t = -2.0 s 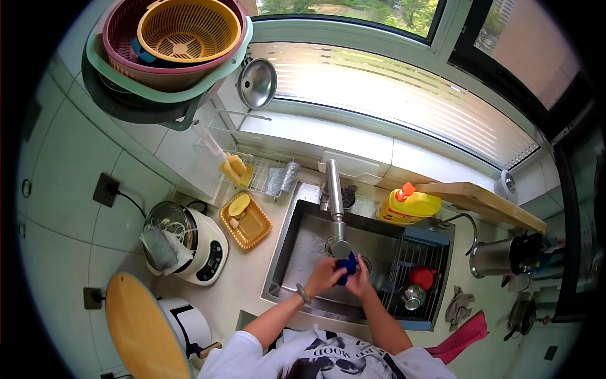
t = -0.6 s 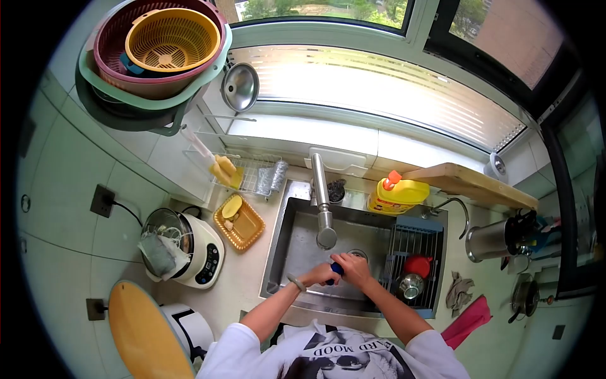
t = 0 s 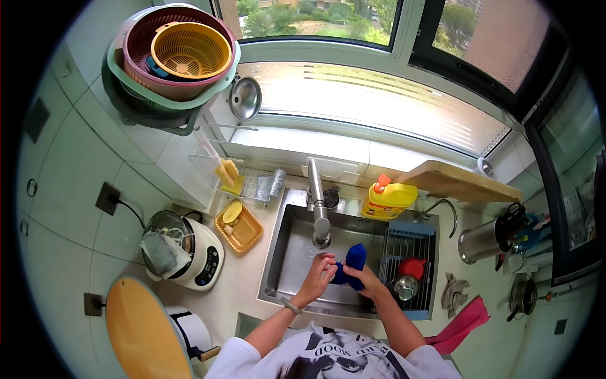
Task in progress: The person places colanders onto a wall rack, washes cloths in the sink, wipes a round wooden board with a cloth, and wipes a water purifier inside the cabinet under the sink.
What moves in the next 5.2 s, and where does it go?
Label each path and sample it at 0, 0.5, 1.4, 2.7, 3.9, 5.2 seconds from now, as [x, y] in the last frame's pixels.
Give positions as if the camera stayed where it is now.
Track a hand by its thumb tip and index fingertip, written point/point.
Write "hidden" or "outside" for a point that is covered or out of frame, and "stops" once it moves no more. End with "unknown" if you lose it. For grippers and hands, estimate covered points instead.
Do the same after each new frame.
blue cloth: [352, 265] [352, 270] [362, 273] [364, 279] [361, 290] [298, 288]
left hand: [337, 269]/[335, 265] [354, 273]/[360, 257] [382, 241]/[382, 249] [374, 287]/[384, 276] [386, 242]/[388, 252] [302, 286]/[292, 276]
right hand: [344, 268]/[342, 263] [337, 287]/[338, 277] [346, 284]/[353, 280] [361, 307]/[350, 296] [348, 300]/[352, 292] [356, 303]/[359, 299]

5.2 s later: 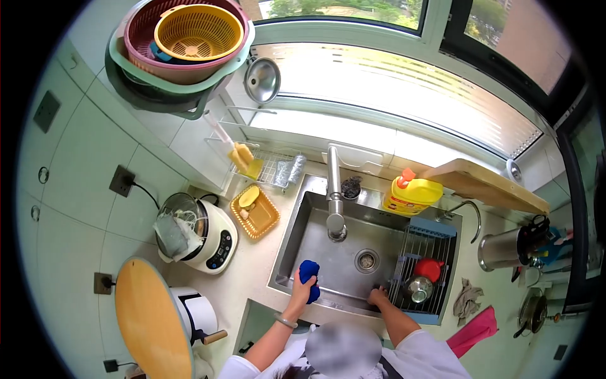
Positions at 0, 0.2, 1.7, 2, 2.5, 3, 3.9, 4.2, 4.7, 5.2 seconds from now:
blue cloth: [310, 279] [302, 282] [255, 256] stops
steel wool scrubber: hidden [365, 279] [334, 249] [339, 251] [336, 252] [333, 252] [321, 289] [321, 287] [332, 266] [354, 269]
left hand: [314, 278]/[305, 267] [308, 280]/[299, 270] [276, 254]/[271, 240] [337, 249]/[331, 236] [351, 243]/[346, 234] [337, 250]/[335, 243] [320, 277]/[325, 274] [318, 278]/[323, 274] [327, 273]/[336, 262] [345, 275]/[348, 267]
right hand: [367, 299]/[371, 295] [370, 282]/[369, 272] [345, 247]/[342, 245] [341, 241]/[339, 240] [353, 238]/[345, 235] [347, 204]/[337, 211] [367, 299]/[366, 300] stops

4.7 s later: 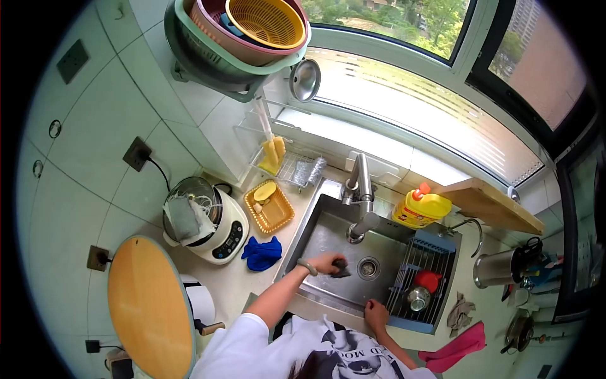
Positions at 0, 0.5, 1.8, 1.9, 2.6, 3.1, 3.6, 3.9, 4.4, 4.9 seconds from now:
blue cloth: [262, 254] [262, 254] [262, 254] [262, 254] [262, 254] [262, 254] [262, 254] [291, 254] [335, 311] [324, 321]
steel wool scrubber: [340, 268] [359, 273] [293, 166] stops
pink towel: [457, 348] [457, 348] [457, 348] [457, 348] [459, 347] [431, 324] [469, 361] [446, 370] hidden hidden
left hand: [335, 274]/[345, 264] [352, 277]/[355, 270] [315, 224]/[321, 208] [323, 262]/[337, 247] [322, 283]/[326, 272] [425, 340]/[439, 319] [298, 263]/[286, 244] [288, 268]/[283, 252] [210, 362]/[213, 355] [176, 376]/[170, 367]
right hand: [369, 303]/[369, 303] [368, 302]/[369, 303] [367, 294]/[373, 285] [365, 285]/[373, 273] [454, 351]/[456, 354] [422, 328]/[429, 315] [477, 346]/[483, 347] [387, 318]/[388, 307] [338, 301]/[337, 291] [329, 313]/[324, 300]

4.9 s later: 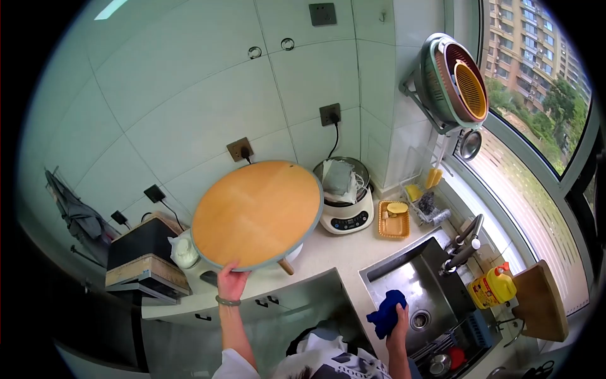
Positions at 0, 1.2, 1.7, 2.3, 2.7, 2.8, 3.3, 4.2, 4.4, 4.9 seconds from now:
blue cloth: [386, 313] [301, 164] [274, 166] [229, 192] [236, 177] [219, 225] [223, 229] [274, 174] [266, 180] [230, 186]
round wooden board: [257, 215] [290, 219] [281, 224] [285, 219] [284, 217] [284, 215] [279, 213] [274, 220] [280, 224] [278, 218]
left hand: [234, 262]/[235, 254] [263, 293]/[263, 287] [254, 274]/[256, 265] [262, 265]/[262, 257] [257, 256]/[260, 252] [257, 254]/[259, 250] [254, 252]/[254, 247] [208, 240]/[219, 236] [221, 231]/[227, 230] [241, 247]/[241, 241]
right hand: [399, 305]/[399, 297] [299, 186]/[289, 170] [270, 178]/[264, 166] [239, 201]/[228, 196] [246, 189]/[233, 183] [236, 218]/[221, 215] [245, 225]/[225, 221] [286, 184]/[271, 172] [278, 193]/[261, 182] [239, 199]/[224, 189]

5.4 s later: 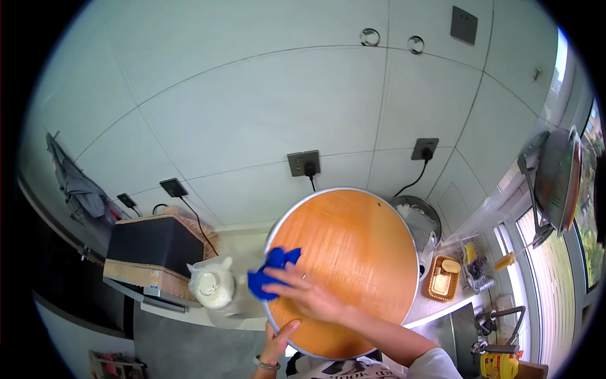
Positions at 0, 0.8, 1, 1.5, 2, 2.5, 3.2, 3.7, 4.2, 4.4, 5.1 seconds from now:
blue cloth: [271, 275] [273, 283] [311, 216] [328, 195] [334, 231] [342, 224] [270, 245] [345, 201] [249, 284] [310, 189] [264, 272]
round wooden board: [341, 272] [339, 276] [331, 279] [329, 287] [314, 269] [325, 271] [330, 271] [331, 279] [334, 270] [315, 278] [313, 276]
left hand: [297, 324]/[294, 309] [277, 309]/[269, 289] [275, 316]/[267, 298] [271, 322]/[259, 304] [262, 314]/[249, 300] [264, 320]/[263, 301] [299, 331]/[299, 319] [283, 330]/[282, 312] [284, 316]/[280, 298] [270, 328]/[264, 309] [263, 329]/[257, 313]
right hand: [302, 284]/[277, 273] [301, 297]/[277, 286] [323, 241]/[309, 224] [324, 227]/[312, 204] [340, 269]/[326, 249] [361, 243]/[345, 226] [286, 273]/[272, 263] [348, 215]/[346, 201] [275, 294]/[256, 286] [306, 223]/[297, 209] [295, 274]/[276, 268]

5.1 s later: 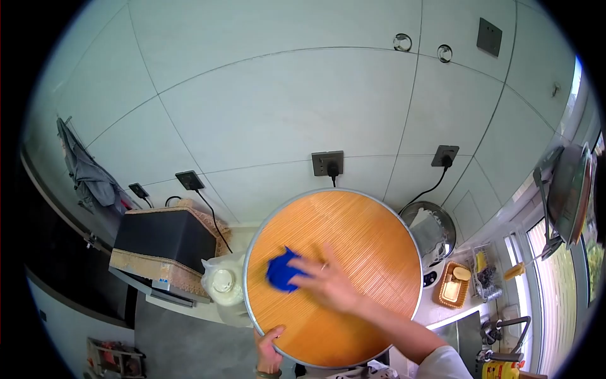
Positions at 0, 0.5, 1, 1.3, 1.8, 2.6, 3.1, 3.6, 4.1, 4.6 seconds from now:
blue cloth: [285, 271] [308, 291] [355, 269] [317, 336] [364, 330] [277, 314] [304, 211] [341, 307] [441, 279] [437, 308]
round wooden board: [332, 278] [333, 275] [334, 277] [338, 276] [337, 274] [327, 269] [326, 277] [293, 280] [289, 210] [349, 299]
left hand: [279, 329]/[273, 312] [251, 312]/[269, 298] [252, 310]/[271, 295] [252, 305]/[270, 290] [251, 303]/[268, 288] [245, 310]/[265, 296] [249, 317]/[265, 306] [207, 319]/[224, 302] [167, 355]/[150, 325] [257, 322]/[259, 331]
right hand: [316, 275]/[298, 268] [339, 302]/[323, 293] [368, 292]/[362, 281] [341, 346]/[332, 343] [379, 343]/[370, 337] [298, 328]/[275, 325] [310, 239]/[292, 226] [359, 331]/[341, 328] [440, 284]/[445, 267] [436, 304]/[436, 282]

